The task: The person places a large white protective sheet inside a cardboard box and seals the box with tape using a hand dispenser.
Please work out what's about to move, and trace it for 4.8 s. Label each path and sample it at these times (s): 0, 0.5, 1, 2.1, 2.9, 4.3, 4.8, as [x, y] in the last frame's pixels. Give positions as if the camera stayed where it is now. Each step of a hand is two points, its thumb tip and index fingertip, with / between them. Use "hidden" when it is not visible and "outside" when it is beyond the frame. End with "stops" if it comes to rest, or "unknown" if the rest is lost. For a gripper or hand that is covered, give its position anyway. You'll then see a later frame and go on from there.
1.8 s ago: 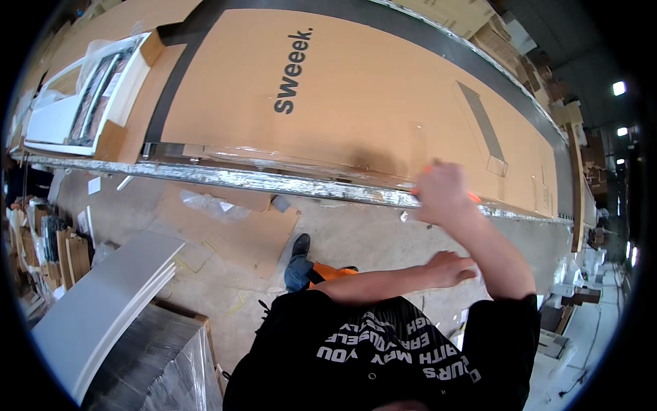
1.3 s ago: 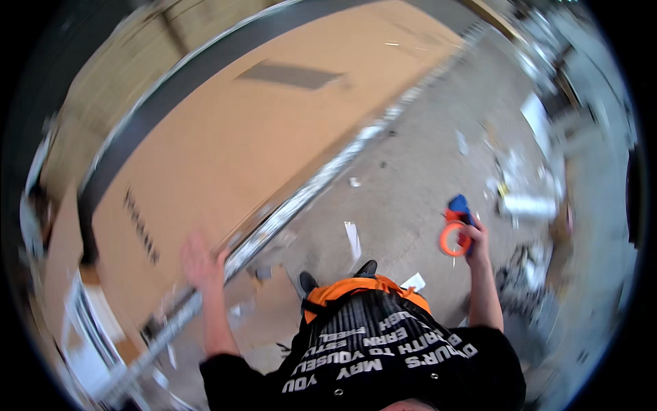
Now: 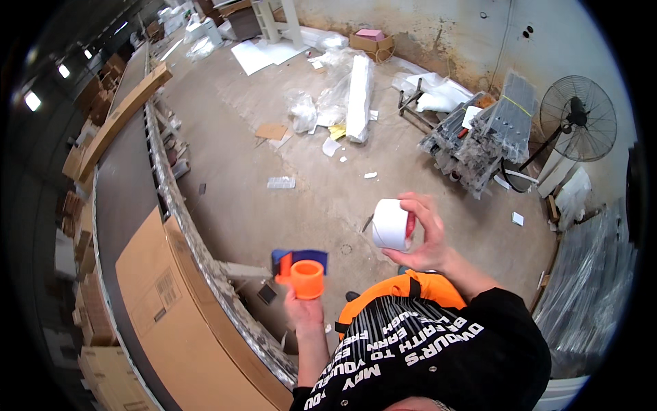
orange and blue tape dispenser: [301, 271] [281, 233] [252, 189] [192, 94] [151, 83] hidden hidden
empty white tape core: [393, 224] [397, 2] hidden hidden hidden hidden hidden
left hand: [288, 282]/[297, 268] [267, 243]/[273, 235] [243, 197]/[249, 193] [186, 99]/[189, 100] [149, 82]/[153, 86] [196, 34]/[198, 36] [183, 29]/[187, 29]
right hand: [385, 257]/[394, 216] [397, 85]/[394, 66] [279, 173]/[268, 167] [197, 88]/[198, 92] [217, 52]/[219, 53] [203, 61]/[204, 62] [193, 57]/[194, 58]

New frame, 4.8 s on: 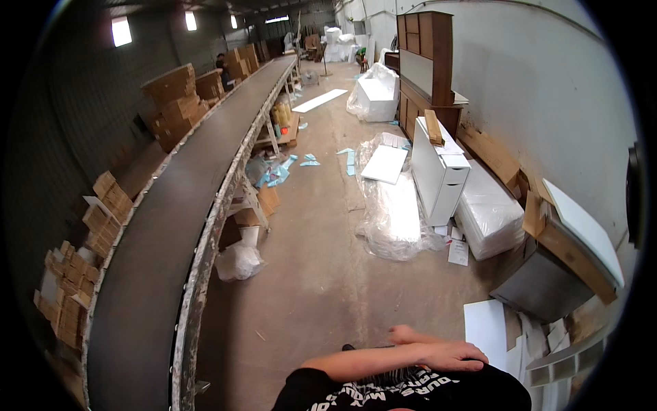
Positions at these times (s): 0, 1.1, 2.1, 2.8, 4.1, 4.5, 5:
left hand: [480, 371]/[490, 363] [290, 246]/[291, 250] [282, 167]/[284, 170] [285, 125]/[285, 127] [305, 112]/[307, 113] [307, 112]/[309, 113] [313, 111]/[313, 115]
right hand: [389, 342]/[388, 335] [376, 202]/[381, 203] [338, 128]/[340, 129] [345, 124]/[346, 125] [285, 129]/[289, 132] [286, 127]/[286, 128] [293, 102]/[289, 101]

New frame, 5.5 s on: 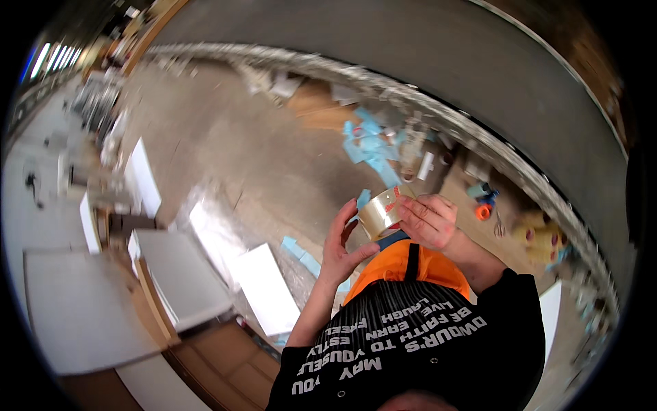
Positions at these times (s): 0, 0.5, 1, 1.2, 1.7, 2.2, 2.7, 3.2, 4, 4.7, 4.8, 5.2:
roll of clear packing tape: [385, 212] [219, 162] [156, 134] [144, 129] [135, 134] [132, 116] [124, 111] [113, 104] [120, 86] [126, 66] stops
tape strip with red tab: hidden hidden [151, 154] [147, 152] [138, 156] [135, 131] hidden hidden hidden hidden hidden hidden
left hand: [377, 249]/[353, 204] [214, 175]/[210, 172] [149, 154]/[154, 148] [148, 145]/[149, 146] [139, 149]/[143, 152] [137, 127]/[137, 127] [125, 123]/[128, 123] [115, 114]/[120, 113] [118, 89]/[119, 88] [124, 70]/[127, 66] [125, 68]/[127, 64] [126, 63]/[130, 61]
right hand: [405, 218]/[405, 209] [228, 168]/[219, 160] [162, 138]/[152, 125] [150, 134]/[139, 125] [137, 136]/[132, 133] [132, 119]/[130, 116] [123, 114]/[123, 110] [112, 105]/[113, 103] [128, 61]/[130, 56] [130, 61]/[129, 57] [125, 63]/[125, 59] [129, 60]/[130, 56]

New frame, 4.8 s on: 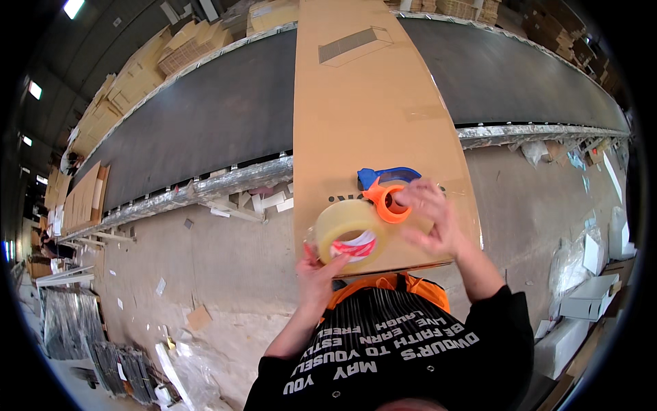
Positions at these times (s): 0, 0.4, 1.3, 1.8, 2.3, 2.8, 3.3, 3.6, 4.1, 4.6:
orange and blue tape dispenser: [387, 191] [387, 191] [398, 195] [395, 207] [384, 250] [377, 260] [370, 273] [350, 292] [337, 266] [207, 293]
roll of clear packing tape: [348, 232] [406, 205] [408, 213] [403, 227] [397, 279] [380, 289] [387, 303] hidden hidden hidden
tape strip with red tab: hidden hidden hidden hidden hidden [346, 249] [300, 207] [323, 159] [319, 408] [189, 344]
left hand: [348, 256]/[330, 232] [376, 219]/[374, 205] [379, 238]/[356, 206] [383, 255]/[383, 237] [374, 264]/[372, 262] [352, 254]/[342, 255] [314, 221]/[309, 222] [335, 167]/[334, 162] outside [105, 391]/[106, 391]
right hand: [403, 222]/[398, 193] [418, 192]/[420, 167] [414, 196]/[413, 185] [411, 221]/[392, 191] [412, 267]/[374, 240] [404, 275]/[358, 251] [403, 285]/[351, 261] [394, 290]/[354, 298] [344, 275]/[309, 278] [222, 300]/[201, 298]

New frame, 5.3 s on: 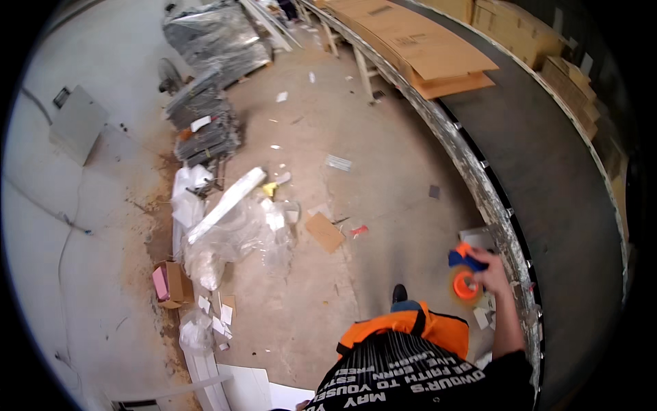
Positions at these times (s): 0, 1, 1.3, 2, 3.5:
orange and blue tape dispenser: [466, 269] [344, 81] [328, 65] [319, 32] [348, 24]
left hand: [317, 380]/[314, 382] [330, 86]/[336, 89] [316, 69]/[322, 71] [320, 37]/[322, 38] [339, 20]/[338, 20]
right hand: [472, 281]/[467, 251] [355, 93]/[339, 75] [339, 72]/[326, 60] [323, 38]/[318, 30] [345, 26]/[349, 24]

